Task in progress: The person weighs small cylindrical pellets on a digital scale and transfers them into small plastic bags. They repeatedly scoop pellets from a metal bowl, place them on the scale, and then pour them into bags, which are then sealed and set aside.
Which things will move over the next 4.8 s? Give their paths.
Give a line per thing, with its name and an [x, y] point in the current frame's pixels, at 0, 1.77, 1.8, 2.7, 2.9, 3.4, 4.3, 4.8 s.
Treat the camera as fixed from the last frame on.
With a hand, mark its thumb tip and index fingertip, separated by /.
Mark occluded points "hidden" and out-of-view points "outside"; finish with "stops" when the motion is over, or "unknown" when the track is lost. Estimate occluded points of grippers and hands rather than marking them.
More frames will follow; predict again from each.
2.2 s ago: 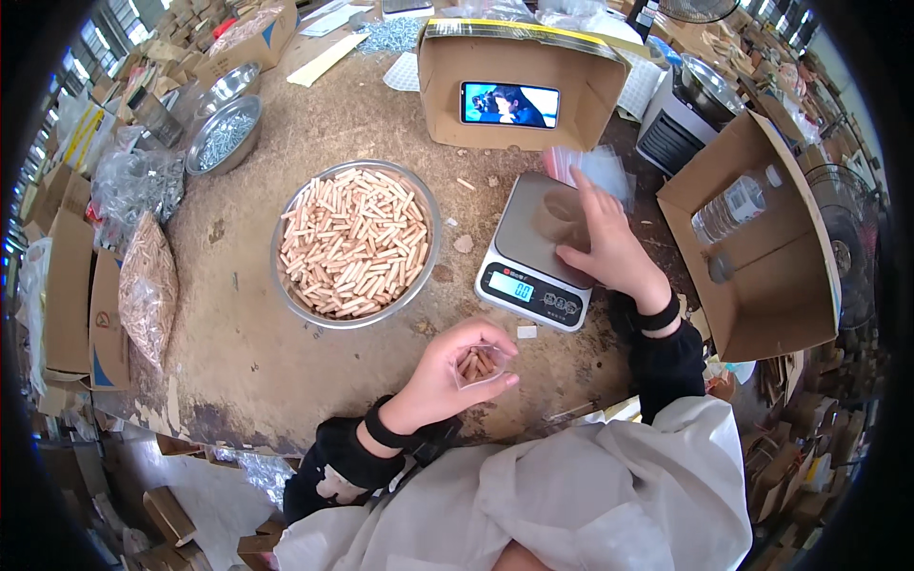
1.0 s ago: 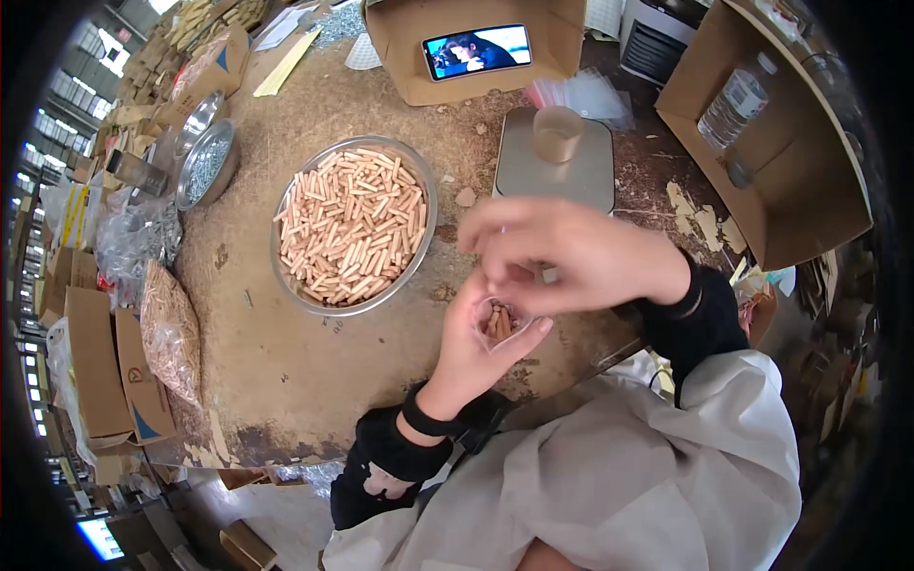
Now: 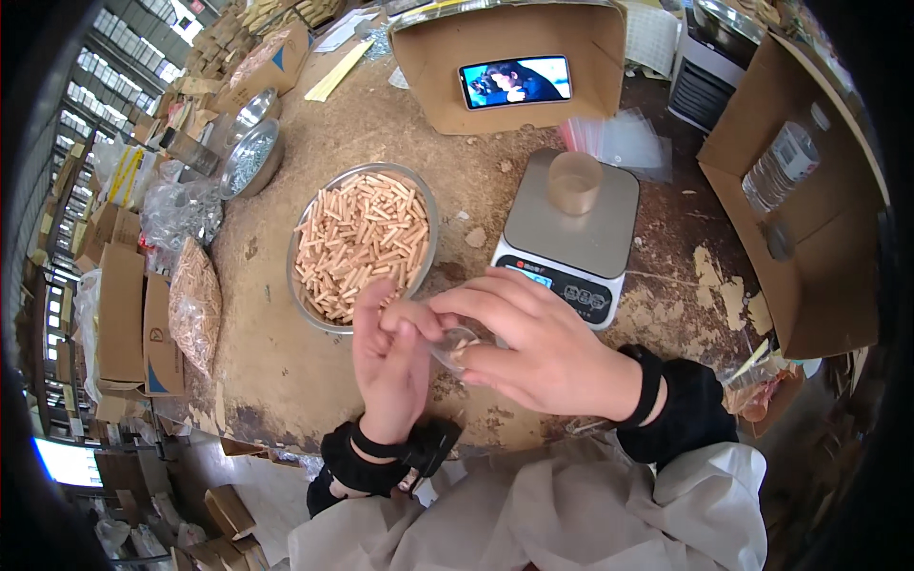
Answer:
small brown cup: [574, 183] [574, 183] [574, 183] [574, 183] [574, 183] [574, 183] [375, 225] [355, 243]
small zip bag of pellets: [457, 350] [511, 338] [515, 335] [506, 374] [487, 381] [245, 338] [268, 330] [268, 330]
left hand: [406, 324]/[391, 274] [474, 333]/[471, 325] [481, 329]/[479, 322] [484, 379]/[483, 376] [453, 367]/[451, 366] [211, 340]/[217, 330] [346, 273]/[337, 255] [346, 265]/[342, 242]
right hand: [479, 384]/[491, 362] [517, 333]/[514, 325] [525, 329]/[522, 320] [492, 387]/[499, 376] [495, 383]/[510, 377] [584, 204]/[621, 117] [409, 228]/[373, 207] [393, 255]/[346, 214]

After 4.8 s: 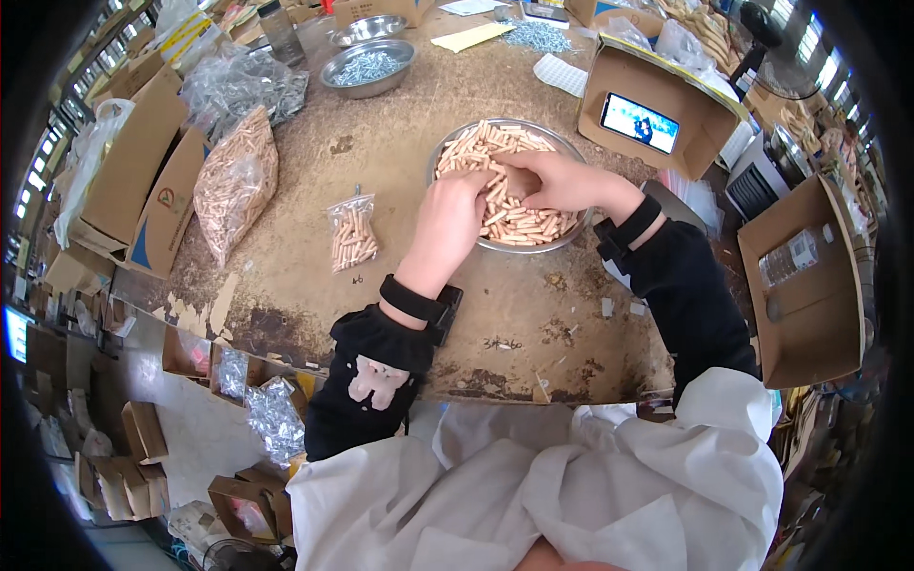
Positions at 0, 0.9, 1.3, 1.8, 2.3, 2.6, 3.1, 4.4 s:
small brown cup: [521, 180] [660, 198] [709, 224] [709, 224] [709, 224] [709, 224] [709, 224] [673, 245]
digital scale: [660, 221] [660, 221] [660, 221] [660, 221] [653, 269] [644, 272] stops
left hand: [479, 197]/[489, 175] [487, 178]/[495, 163] [485, 194]/[483, 183] [489, 210]/[493, 198] [489, 216]/[492, 200] [489, 216]/[493, 198] [494, 197]/[492, 189] [509, 150]/[515, 158]
right hand: [525, 208]/[491, 154] [645, 227]/[653, 177] [680, 241]/[700, 178] [702, 221]/[696, 211] [664, 229]/[659, 218] [686, 212]/[670, 202] [704, 205]/[696, 195] [650, 271]/[665, 207]

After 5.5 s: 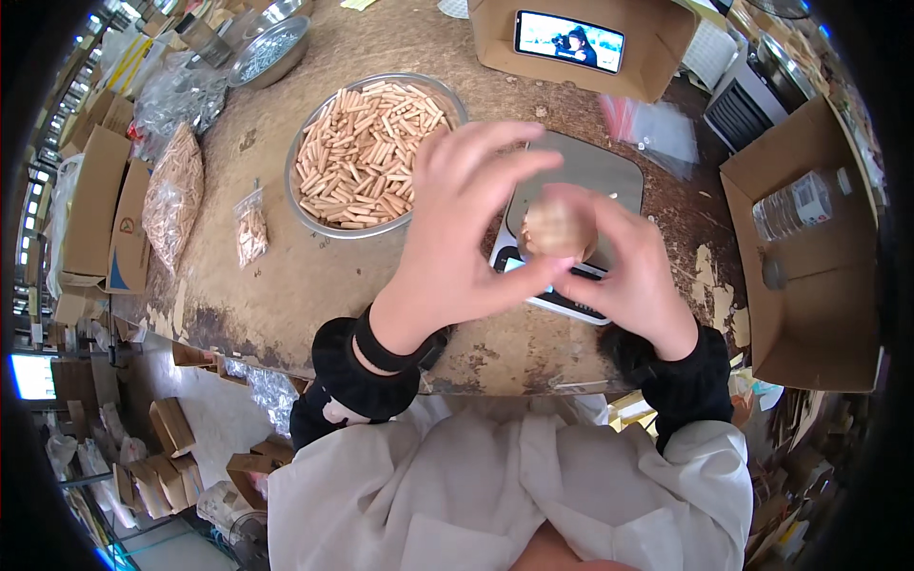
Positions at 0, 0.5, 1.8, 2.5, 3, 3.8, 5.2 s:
small brown cup: [556, 233] [583, 180] [581, 177] [575, 180] [538, 239] [588, 175] [579, 203]
left hand: [560, 241]/[549, 168] [511, 193]/[506, 148] [464, 167]/[453, 150] [412, 171]/[400, 169] [544, 245]/[544, 222] [620, 353]/[634, 325] [597, 187]/[588, 171]
right hand: [549, 270]/[556, 192] [577, 208]/[598, 130] [628, 203]/[630, 194] [601, 201]/[609, 176] [566, 270]/[580, 243] [616, 201]/[631, 178] [599, 231]/[618, 204]

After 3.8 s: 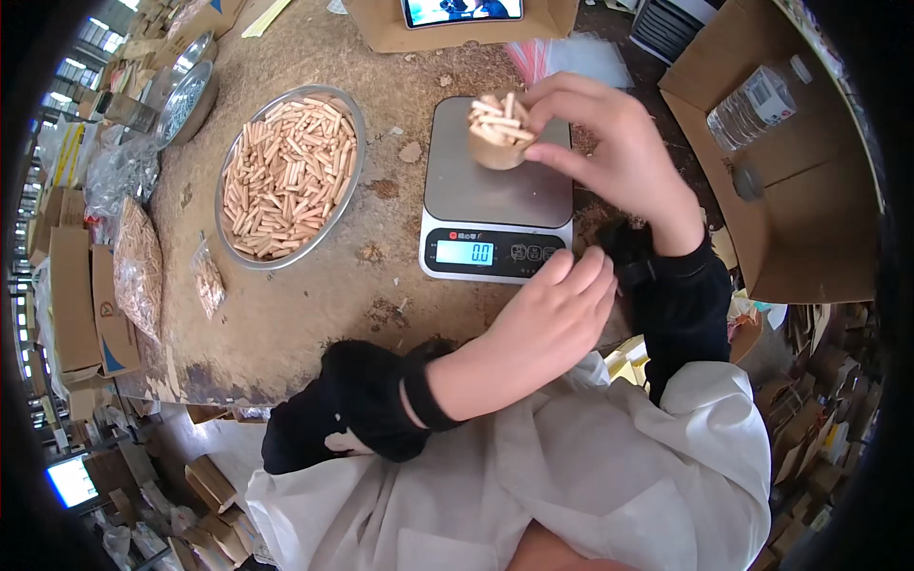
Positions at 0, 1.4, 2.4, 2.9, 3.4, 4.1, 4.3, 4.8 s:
small brown cup: [498, 133] [489, 165] [493, 140] stops
empty clear zip bag: hidden hidden hidden hidden hidden [480, 224] [479, 230] [521, 282]
empty clear zip bag: hidden hidden hidden hidden hidden [477, 201] [474, 198] [487, 179]
left hand: [586, 311]/[596, 277] [489, 145]/[474, 131] [325, 182]/[328, 190] [351, 190]/[342, 193] [365, 194]/[357, 198] [459, 266]/[449, 244] [451, 253]/[446, 239] [472, 282]/[469, 184]
right hand: [533, 151]/[544, 122] [521, 189]/[532, 155] [586, 84]/[584, 54] [595, 104]/[596, 93] [603, 102]/[605, 96] [514, 229]/[532, 228] [516, 219]/[530, 218] [521, 211]/[540, 197]

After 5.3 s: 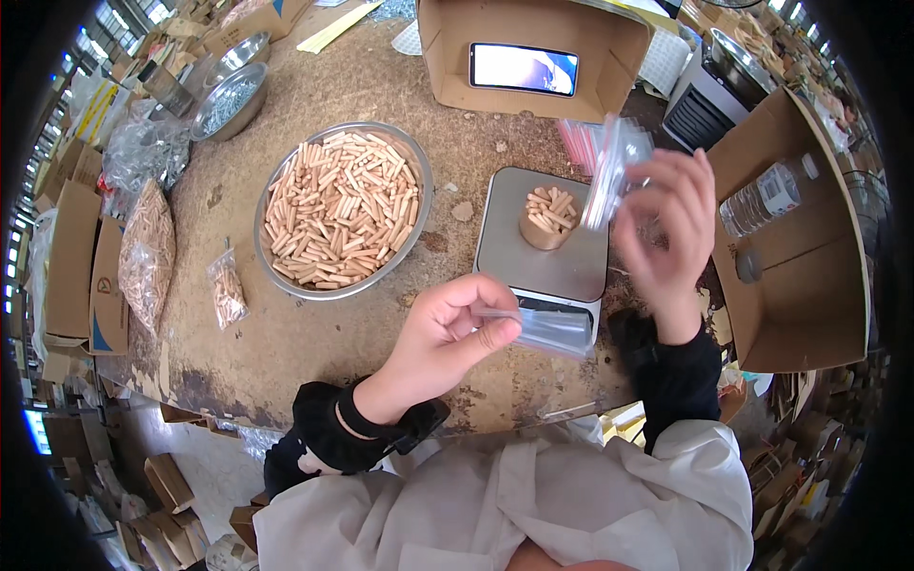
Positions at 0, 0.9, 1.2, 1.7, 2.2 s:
empty clear zip bag: [543, 328] [529, 337] [553, 347] [550, 358] [534, 373]
empty clear zip bag: [617, 174] [647, 197] stops
left hand: [513, 327]/[514, 316] [517, 327]/[519, 311] [533, 360]/[533, 345] [540, 387]/[541, 375] [536, 369]/[530, 392]
right hand: [627, 202]/[637, 200] [548, 332]/[554, 321] [543, 337]/[564, 326] [537, 348]/[555, 326] [539, 366]/[536, 362]

